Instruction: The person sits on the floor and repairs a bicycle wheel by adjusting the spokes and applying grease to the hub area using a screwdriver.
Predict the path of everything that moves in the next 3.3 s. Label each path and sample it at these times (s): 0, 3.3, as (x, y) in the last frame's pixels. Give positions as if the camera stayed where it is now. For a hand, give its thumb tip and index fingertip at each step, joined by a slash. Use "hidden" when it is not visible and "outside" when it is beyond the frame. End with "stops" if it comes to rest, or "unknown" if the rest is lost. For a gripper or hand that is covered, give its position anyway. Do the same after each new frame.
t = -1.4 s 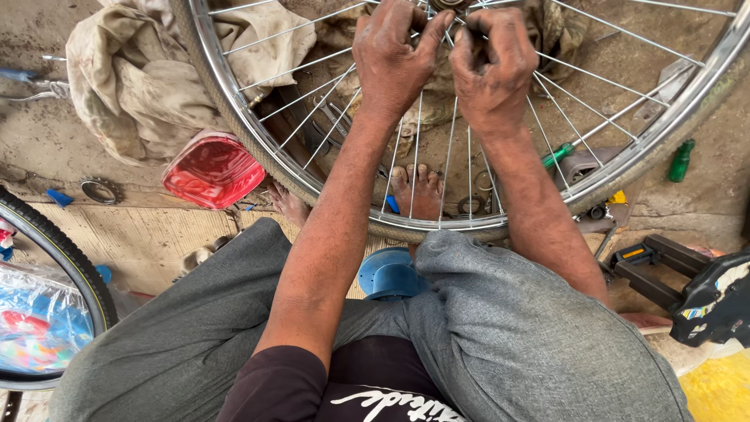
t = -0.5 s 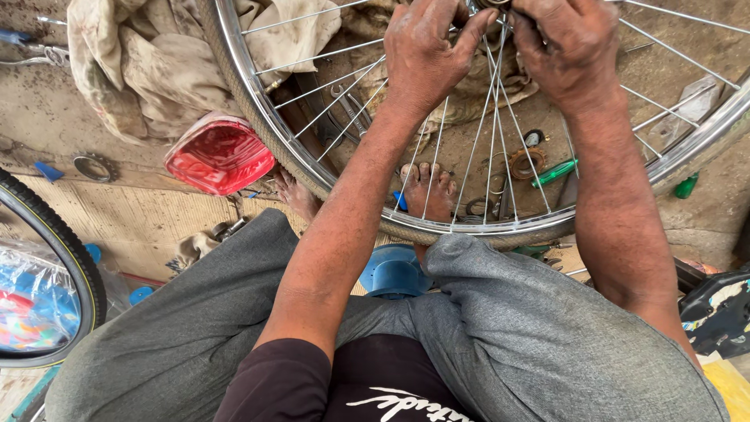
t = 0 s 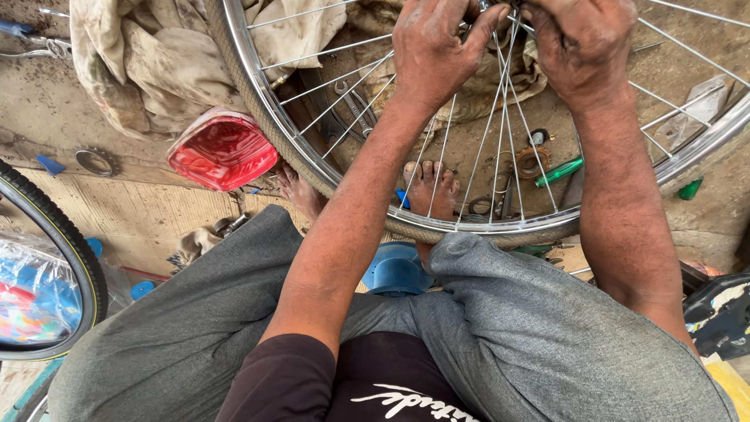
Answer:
right hand: (531, 4)/outside (559, 16)/(543, 1)

